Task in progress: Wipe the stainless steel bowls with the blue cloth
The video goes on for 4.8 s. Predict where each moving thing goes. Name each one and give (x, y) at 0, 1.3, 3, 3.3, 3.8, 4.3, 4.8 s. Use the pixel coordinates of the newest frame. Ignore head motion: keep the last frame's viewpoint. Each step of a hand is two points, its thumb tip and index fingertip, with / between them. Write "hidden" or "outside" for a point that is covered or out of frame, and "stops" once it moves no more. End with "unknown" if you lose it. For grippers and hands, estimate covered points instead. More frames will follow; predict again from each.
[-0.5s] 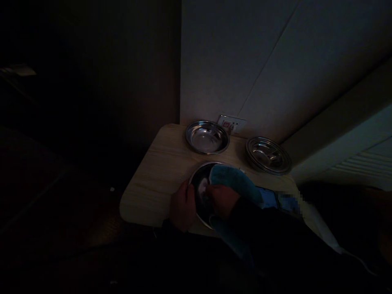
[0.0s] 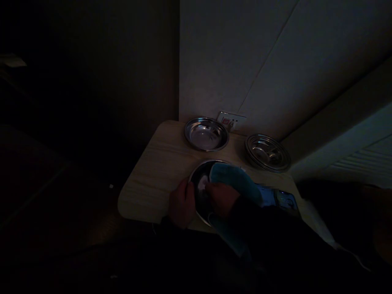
blue cloth: (231, 179) (225, 170) (231, 182) (224, 173) (239, 183) (236, 197) (234, 196)
stainless steel bowl: (214, 194) (211, 185) (213, 190) (212, 185) (213, 189) (214, 194) (214, 200)
left hand: (191, 182)/(195, 180) (189, 183)/(193, 181) (189, 183)/(190, 181) (191, 187)/(191, 183) (190, 189)/(189, 184) (192, 197)/(191, 180) (192, 185)/(191, 176)
right hand: (210, 197)/(206, 194) (198, 183)/(199, 179) (204, 204)/(201, 191) (198, 185)/(196, 175) (223, 197)/(219, 191) (233, 214)/(229, 207) (233, 219)/(226, 212)

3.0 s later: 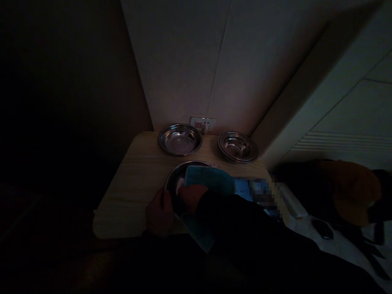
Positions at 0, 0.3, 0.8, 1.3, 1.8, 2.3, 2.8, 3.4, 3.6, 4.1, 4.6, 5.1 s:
blue cloth: (207, 181) (200, 174) (211, 180) (211, 194) (209, 194) (204, 189) (199, 179) (200, 178) (198, 180) (198, 183) (201, 186) (202, 187)
stainless steel bowl: (191, 192) (190, 187) (190, 191) (192, 196) (191, 201) (190, 203) (188, 198) (189, 202) stops
left hand: (166, 191)/(169, 188) (167, 193)/(169, 190) (167, 196)/(167, 191) (168, 203)/(167, 187) (166, 192)/(167, 183) (166, 189)/(171, 183) (164, 187)/(171, 191) (166, 189)/(174, 188) stops
right hand: (184, 208)/(181, 196) (177, 190)/(174, 181) (198, 196)/(195, 192) (209, 211)/(205, 205) (209, 215)/(203, 210) (199, 213)/(193, 211) (182, 199)/(180, 200) (180, 195)/(180, 194) (183, 202)/(181, 202) (184, 205)/(181, 205) (188, 212)/(183, 213) (189, 216)/(182, 215)

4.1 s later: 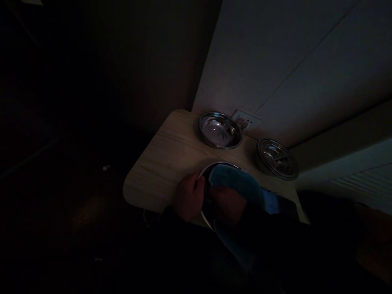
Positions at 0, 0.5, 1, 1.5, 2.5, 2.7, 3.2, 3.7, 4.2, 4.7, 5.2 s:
blue cloth: (233, 182) (236, 186) (237, 188) (234, 182) (240, 186) (239, 180) (238, 173) (238, 175) (234, 175) (249, 197) (251, 196)
stainless steel bowl: (225, 199) (225, 199) (225, 198) (224, 195) (227, 195) (225, 194) (224, 187) (224, 188) (223, 184) (221, 195) (221, 201)
left hand: (203, 177)/(207, 178) (204, 177)/(207, 181) (204, 177)/(206, 180) (202, 177)/(205, 178) (204, 175)/(206, 177) (204, 175)/(207, 179) (204, 175)/(206, 175) (205, 174)/(206, 176) (202, 173)/(203, 175) (201, 176)/(199, 174) (199, 189)/(195, 181)
right hand: (213, 198)/(208, 196) (216, 207)/(209, 206) (217, 211)/(208, 208) (213, 200)/(208, 198) (220, 209)/(211, 207) (211, 191)/(207, 186) (212, 180)/(208, 176) (211, 182)/(207, 176) (211, 191)/(207, 186) (233, 218)/(224, 213) (243, 217)/(231, 208)

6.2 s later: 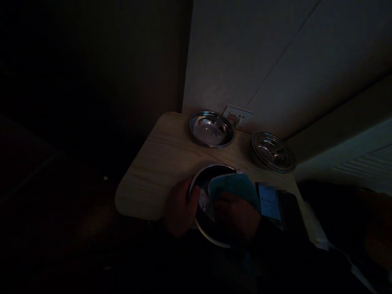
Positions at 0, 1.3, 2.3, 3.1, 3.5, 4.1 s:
blue cloth: (232, 188) (233, 186) (235, 186) (237, 177) (241, 185) (235, 189)
stainless steel bowl: (220, 205) (222, 201) (224, 198) (222, 195) (221, 194) (224, 203)
right hand: (218, 208)/(215, 211) (210, 198)/(210, 201) (212, 200)/(210, 200) (207, 185)/(204, 183) (245, 198)/(240, 200) (222, 208)/(220, 211)

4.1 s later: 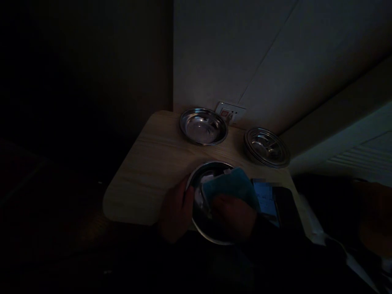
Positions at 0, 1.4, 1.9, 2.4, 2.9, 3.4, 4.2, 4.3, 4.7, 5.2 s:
blue cloth: (229, 187) (230, 181) (232, 178) (233, 178) (233, 178) (235, 187) (237, 177) (236, 186) (237, 187) (233, 179)
stainless steel bowl: (217, 203) (216, 196) (219, 196) (219, 198) (218, 197) (220, 197) (218, 192) stops
right hand: (215, 208)/(214, 211) (207, 195)/(207, 198) (208, 188)/(208, 191) (208, 189)/(208, 191) (208, 191)/(208, 191) (208, 193)/(208, 194) (209, 186)/(209, 185) (209, 189)/(209, 190) (208, 193)/(208, 193) (203, 191)/(201, 188)

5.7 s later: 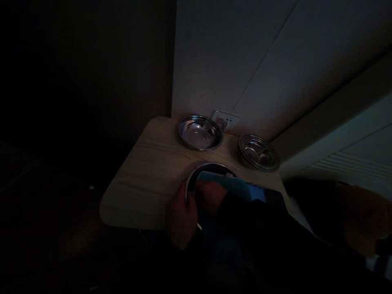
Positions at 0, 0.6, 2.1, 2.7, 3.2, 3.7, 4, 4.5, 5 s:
blue cloth: (227, 182) (228, 179) (234, 189) (232, 180) (229, 178) (229, 183) (230, 179) (233, 186) (232, 177)
left hand: (189, 191)/(189, 178) (189, 192)/(189, 177) (188, 187)/(187, 180) (187, 188)/(190, 182) (188, 188)/(192, 184) (188, 186)/(192, 183) (189, 186)/(193, 185) stops
right hand: (198, 192)/(195, 190) (199, 190)/(196, 185) (242, 184)/(237, 184) (213, 193)/(212, 191) (207, 195)/(207, 197) (209, 197)/(208, 201) (208, 192)/(208, 196) (208, 198)/(206, 199) (209, 192)/(206, 192)

